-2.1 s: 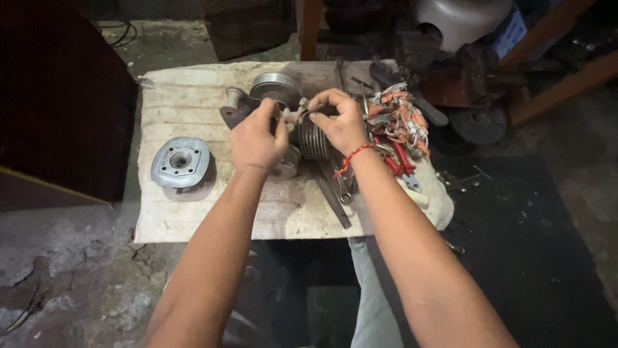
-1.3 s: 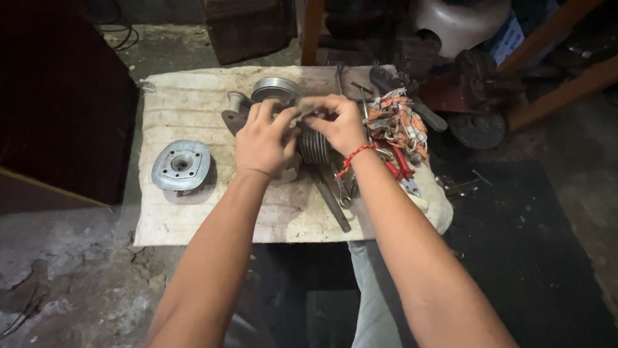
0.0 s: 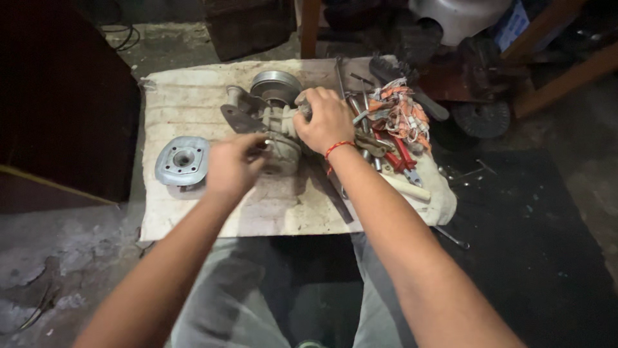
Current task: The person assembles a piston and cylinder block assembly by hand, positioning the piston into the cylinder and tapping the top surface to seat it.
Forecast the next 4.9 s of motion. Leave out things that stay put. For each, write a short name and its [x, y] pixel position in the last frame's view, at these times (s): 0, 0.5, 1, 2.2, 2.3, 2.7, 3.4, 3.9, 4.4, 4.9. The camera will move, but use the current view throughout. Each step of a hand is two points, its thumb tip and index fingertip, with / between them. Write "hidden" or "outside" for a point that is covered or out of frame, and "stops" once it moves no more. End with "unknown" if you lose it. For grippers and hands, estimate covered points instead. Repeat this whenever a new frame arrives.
left hand: [266, 156]/[266, 135] [270, 172]/[281, 157] [268, 163]/[273, 149] [294, 165]/[296, 157] [280, 165]/[284, 153] [273, 150]/[262, 147] [299, 165]/[246, 147] [298, 147]/[227, 138] [315, 172]/[245, 125] [295, 161]/[239, 145]

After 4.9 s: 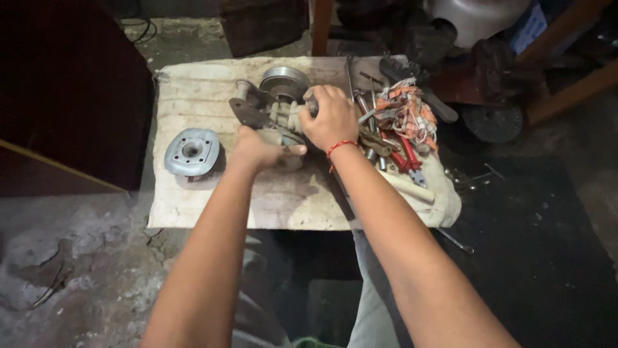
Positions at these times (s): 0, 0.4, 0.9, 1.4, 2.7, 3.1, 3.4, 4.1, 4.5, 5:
small metal engine assembly with finned cylinder and flywheel: [285, 117] [285, 117] [284, 115] [285, 117] [292, 109] [295, 131] [297, 119] stops
left hand: [301, 154]/[247, 137] [302, 154]/[248, 124] [296, 164]/[300, 153] [255, 145]/[255, 136] [242, 114]/[249, 112] [253, 91]/[251, 93] [263, 74]/[255, 71] [288, 78]/[279, 56] [278, 73]/[277, 43] [276, 59]/[273, 70]
right hand: [305, 108]/[311, 95] [303, 106]/[310, 95] [303, 106]/[310, 94] [304, 106]/[310, 94] [330, 127]/[336, 84] [344, 111]/[332, 118] [347, 104]/[343, 111] [293, 75]/[273, 45] [292, 63]/[288, 44] [313, 82]/[309, 69]

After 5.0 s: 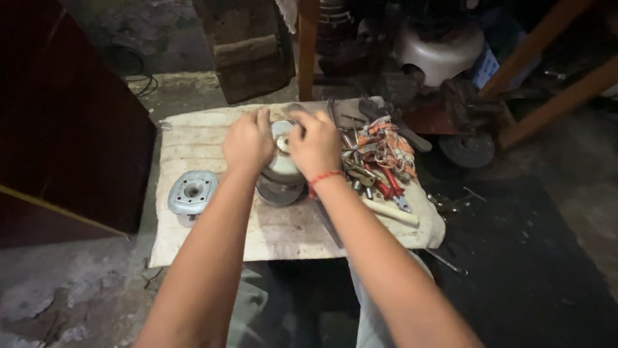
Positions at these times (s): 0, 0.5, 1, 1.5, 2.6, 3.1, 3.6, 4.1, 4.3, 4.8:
left hand: [264, 110]/[262, 118] [276, 111]/[270, 123] [277, 106]/[270, 118] [279, 107]/[270, 122] [253, 111]/[248, 123] [266, 116]/[265, 121] [268, 95]/[265, 114] [274, 99]/[277, 115] [281, 110]/[280, 116] [279, 112]/[280, 116]
right hand: [297, 127]/[293, 117] [285, 147]/[291, 124] [283, 173]/[306, 128] [289, 198]/[312, 137] [258, 173]/[281, 117] [278, 186]/[290, 105] [294, 181]/[300, 147] [292, 174]/[270, 157] [301, 171]/[282, 157] [296, 168]/[285, 158]

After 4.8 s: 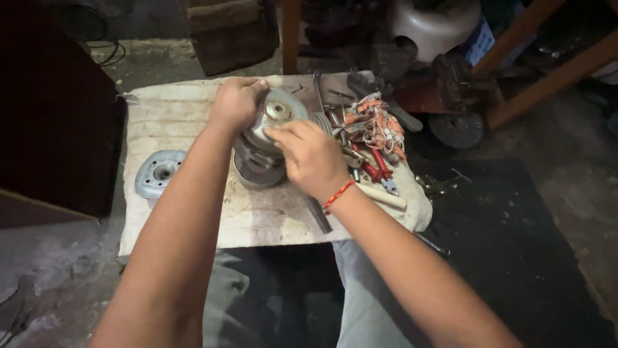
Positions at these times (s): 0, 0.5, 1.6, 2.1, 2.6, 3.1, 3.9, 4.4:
small metal engine assembly with finned cylinder and flywheel: [273, 135] [270, 136] [280, 132] [281, 132] [284, 132] [283, 130] [287, 131] [279, 134]
left hand: [264, 81]/[265, 86] [263, 82]/[261, 83] [270, 85]/[269, 79] [279, 77]/[272, 83] [278, 78]/[272, 81] [278, 76]/[272, 79] [278, 78]/[277, 78] [267, 77]/[265, 65]
right hand: [282, 145]/[271, 134] [311, 137]/[295, 124] [317, 114]/[314, 104] [288, 116]/[322, 107] [295, 112]/[322, 104] [289, 125]/[320, 106] [287, 132]/[312, 113] [300, 62]/[274, 75]

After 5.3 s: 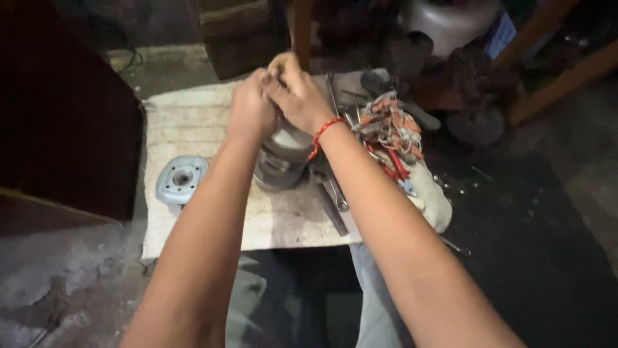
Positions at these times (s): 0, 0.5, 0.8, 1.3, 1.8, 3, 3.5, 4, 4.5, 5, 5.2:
left hand: [272, 71]/[273, 77] [283, 77]/[276, 77] [275, 85]/[275, 75] [255, 98]/[246, 93] [247, 119]/[250, 108] [255, 104]/[260, 86] [264, 65]/[283, 90] [279, 131]/[251, 109] [284, 143]/[252, 106] [272, 66]/[277, 85] [276, 110]/[259, 96]
right hand: [263, 75]/[272, 75] [289, 86]/[310, 59] [284, 88]/[284, 82] [284, 89]/[287, 82] [283, 92]/[287, 81] [288, 94]/[288, 84] [288, 96]/[290, 81] [288, 94]/[293, 80] [288, 92]/[292, 78] [287, 97]/[291, 80] [290, 93]/[292, 82]

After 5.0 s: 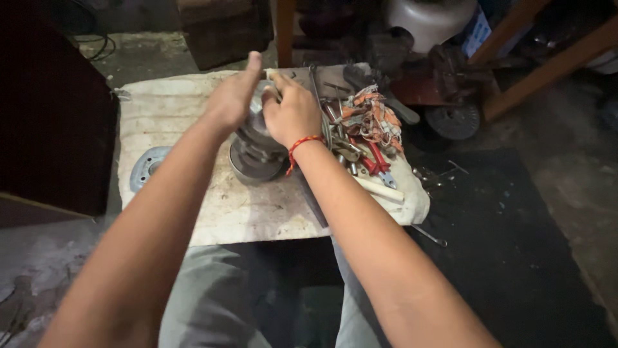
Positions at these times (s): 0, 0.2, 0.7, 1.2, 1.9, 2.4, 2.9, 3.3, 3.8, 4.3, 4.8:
left hand: [252, 58]/[258, 78] [255, 104]/[238, 89] [251, 136]/[244, 132] [268, 150]/[242, 147] [249, 89]/[246, 87] [236, 81]/[243, 99] [252, 117]/[237, 103] [248, 95]/[242, 86] [267, 74]/[258, 87] [251, 100]/[244, 96] [249, 72]/[254, 73]
right hand: [267, 91]/[272, 74] [270, 86]/[272, 76] [265, 88]/[264, 72] [260, 94]/[260, 78] [263, 92]/[268, 64] [259, 89]/[264, 72] [264, 86]/[266, 71] [267, 84]/[272, 69] [264, 90]/[265, 76] [264, 85]/[267, 73] [258, 91]/[249, 64]

